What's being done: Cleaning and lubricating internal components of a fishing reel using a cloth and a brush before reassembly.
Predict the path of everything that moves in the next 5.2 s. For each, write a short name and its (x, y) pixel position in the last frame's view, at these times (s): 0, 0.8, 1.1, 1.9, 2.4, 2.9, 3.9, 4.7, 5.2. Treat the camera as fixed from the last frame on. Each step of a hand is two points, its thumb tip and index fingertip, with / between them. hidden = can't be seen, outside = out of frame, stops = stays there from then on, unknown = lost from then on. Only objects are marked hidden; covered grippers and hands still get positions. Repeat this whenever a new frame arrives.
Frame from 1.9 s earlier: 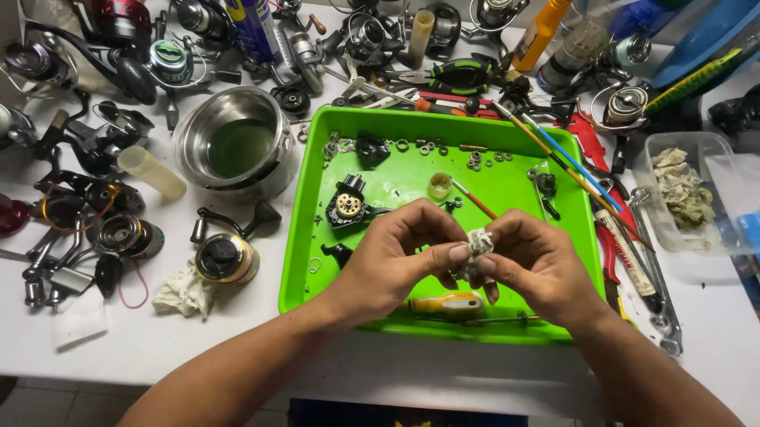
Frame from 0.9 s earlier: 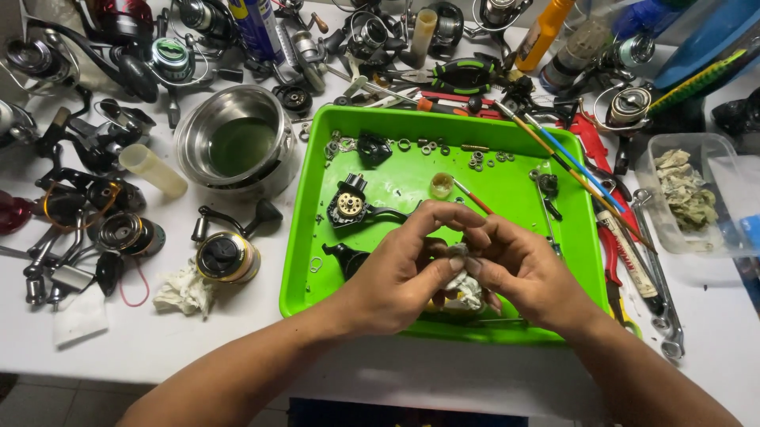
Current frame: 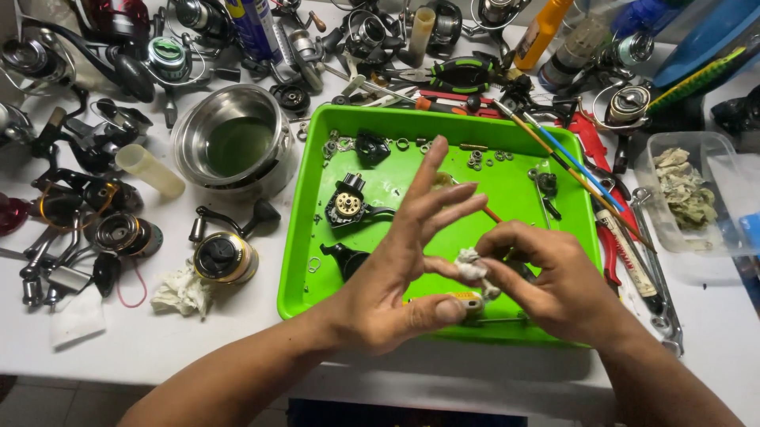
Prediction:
crumpled white cloth: (474, 270) (482, 256) (476, 250) (467, 253) (494, 243) (504, 267) (499, 272) stops
black reel rotor: (353, 262) (353, 262) (353, 262) (353, 262) (353, 262) (353, 262) (348, 271) (432, 304) (409, 316)
small silver washer: hidden hidden hidden hidden hidden hidden hidden (492, 216) (450, 244)
left hand: (460, 306)/(471, 190) (473, 261)/(470, 251) (476, 264)/(468, 244) (463, 244)/(467, 245) (460, 240)/(453, 225) (331, 259)/(307, 201) (343, 249)/(337, 231) (450, 264)/(461, 253) (446, 278)/(450, 262)
right hand: (480, 267)/(481, 262) (492, 249)/(495, 246) (484, 249)/(486, 237) (483, 261)/(477, 244) (507, 252)/(508, 243) (512, 262)/(513, 253) (470, 265)/(466, 258) (502, 229)/(508, 214) (465, 256)/(464, 244)

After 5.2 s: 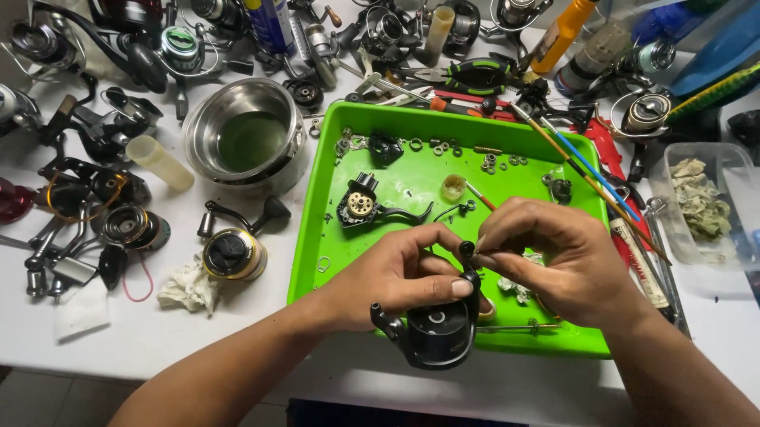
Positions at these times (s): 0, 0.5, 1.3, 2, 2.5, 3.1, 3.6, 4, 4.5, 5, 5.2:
crumpled white cloth: (518, 286) (518, 286) (518, 286) (518, 286) (518, 286) (518, 286) (518, 286) (519, 267) (478, 224) (498, 228) (511, 287)
black reel rotor: (437, 327) (436, 332) (423, 321) (401, 319) (394, 308) (412, 286) (417, 307) (411, 311) (407, 335) (398, 323) (405, 315)
left hand: (465, 286)/(468, 269) (468, 294)/(466, 271) (459, 282)/(460, 269) (430, 262)/(445, 245) (425, 240)/(438, 225) (431, 243)/(434, 225) (441, 270)/(460, 195) (435, 274)/(465, 192) (436, 300)/(476, 218) (432, 286)/(463, 189) (434, 276)/(458, 178)
right hand: (484, 263)/(483, 250) (479, 266)/(484, 249) (483, 252)/(485, 237) (470, 247)/(447, 244) (470, 247)/(451, 239) (505, 219)/(489, 214) (474, 283)/(473, 247) (519, 288)/(523, 253) (485, 243)/(488, 202) (506, 232)/(509, 226) (499, 261)/(506, 233)

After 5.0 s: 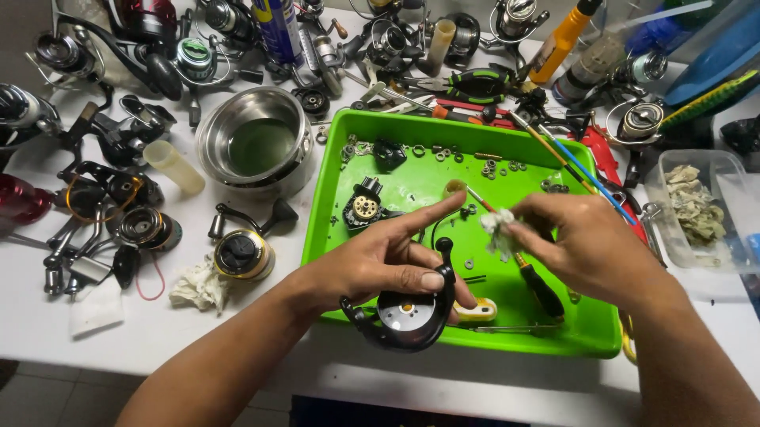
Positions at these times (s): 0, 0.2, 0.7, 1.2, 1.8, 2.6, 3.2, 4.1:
crumpled white cloth: (499, 231) (512, 287) stops
black reel rotor: (407, 314) (414, 307) (415, 301) (451, 198) (396, 263) (385, 283) stops
curved black bail wire: (433, 232) (433, 232) (433, 232) (433, 232) (433, 232) (439, 240) (450, 241) (396, 227)
left hand: (437, 283)/(466, 194) (439, 274)/(461, 183) (439, 280)/(456, 181) (433, 237)/(437, 174) (379, 175)/(382, 149) (407, 199)/(408, 197) (429, 212)/(433, 197) (411, 154)/(428, 156)
right hand: (507, 235)/(509, 230) (500, 263)/(507, 237) (450, 302)/(457, 282) (488, 228)/(487, 201) (414, 294)/(423, 273) (472, 213)/(460, 200) (503, 210)/(505, 199) (498, 217)/(505, 212)

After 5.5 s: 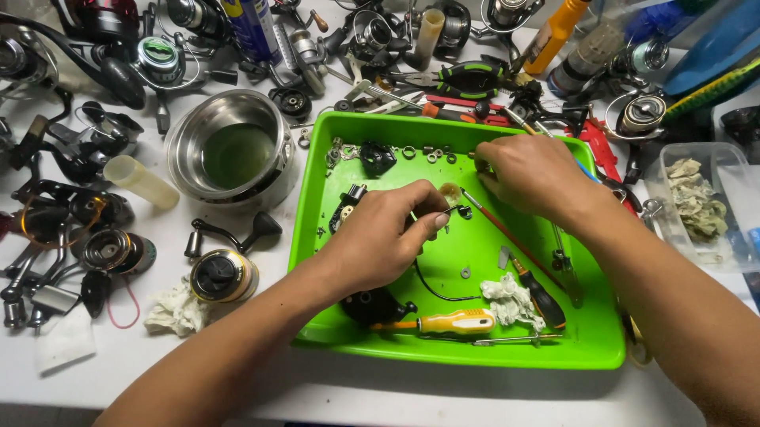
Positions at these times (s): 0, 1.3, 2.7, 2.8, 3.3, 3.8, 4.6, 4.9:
red-handled paintbrush: (506, 232) (506, 232) (506, 232) (506, 232) (506, 232) (506, 232) (502, 224) (554, 202)
curved black bail wire: (419, 270) (435, 237) (414, 298) (411, 298) (409, 296) (410, 295) (413, 302) (415, 301)
small brass line roller: hidden (479, 236) (475, 248) (473, 247) (473, 254) (472, 268) (466, 252) (467, 256)
left hand: (441, 216)/(446, 212) (442, 253)/(442, 233) (464, 249)/(473, 246) (468, 255)/(471, 262) (467, 266)/(478, 252) (465, 279)/(475, 263) (465, 260)/(472, 248) (468, 269)/(469, 252)
right hand: (486, 178)/(481, 162) (486, 234)/(480, 238) (481, 257)/(471, 241) (474, 262)/(479, 239) (478, 264)/(478, 245) (489, 277)/(478, 258) (510, 234)/(518, 229) (548, 208)/(554, 202)

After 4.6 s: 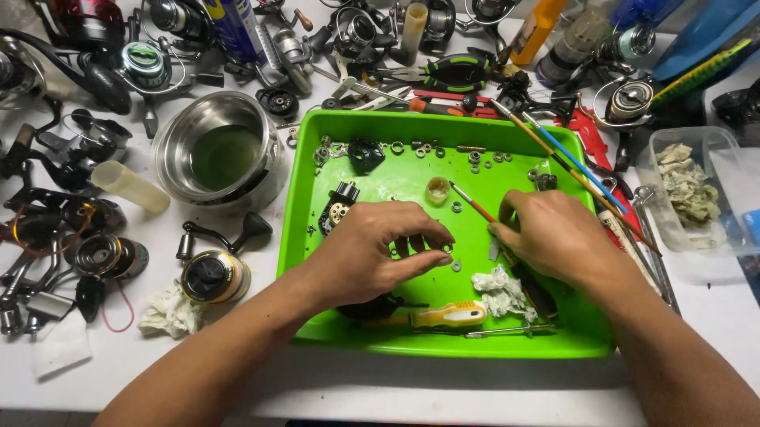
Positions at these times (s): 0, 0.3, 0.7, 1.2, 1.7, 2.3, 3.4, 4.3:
red-handled paintbrush: (489, 218) (538, 195) (601, 200) (551, 233) (534, 228) (541, 199) (547, 225) (540, 228)
curved black bail wire: (397, 299) (399, 298) (407, 299) (405, 300) (405, 299) (401, 299) (393, 248) (393, 249)
right hand: (499, 228)/(508, 222) (534, 201)/(540, 194) (563, 217)/(569, 202) (515, 248)/(513, 233) (501, 246)/(497, 231) (521, 209)/(527, 207) (538, 235)/(535, 227) (535, 233)/(528, 236)

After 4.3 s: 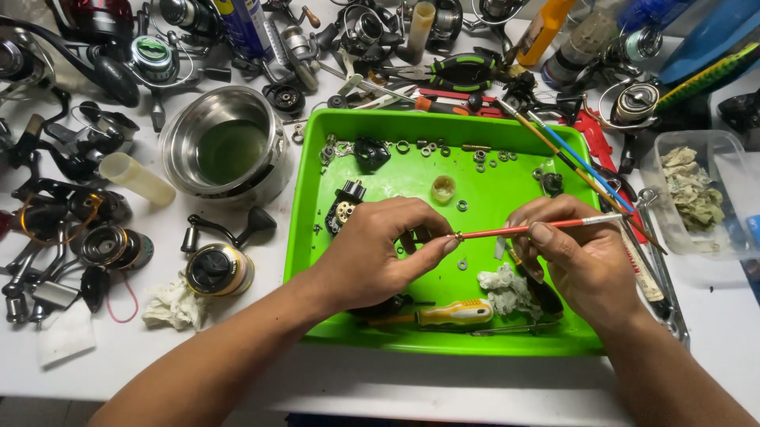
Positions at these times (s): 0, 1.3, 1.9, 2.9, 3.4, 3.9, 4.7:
red-handled paintbrush: (543, 227) (545, 222) (538, 226) (555, 207) (576, 199) (592, 201) (521, 211)
curved black bail wire: (397, 246) (394, 246) (395, 246) (393, 293) (388, 268) stops
small brass line roller: (457, 236) (456, 238) (448, 237) (446, 228) (441, 222) (440, 226) (446, 229)
left hand: (455, 244)/(449, 242) (448, 238)/(448, 237) (458, 249)/(455, 235) (453, 247)/(452, 227) (442, 238)/(455, 219) (440, 238)/(452, 227) (439, 228)/(464, 236)
right hand: (538, 232)/(531, 235) (534, 232)/(526, 227) (532, 236)/(524, 229) (570, 209)/(559, 206) (595, 202)/(590, 199) (590, 190)/(575, 193) (517, 236)/(526, 209)

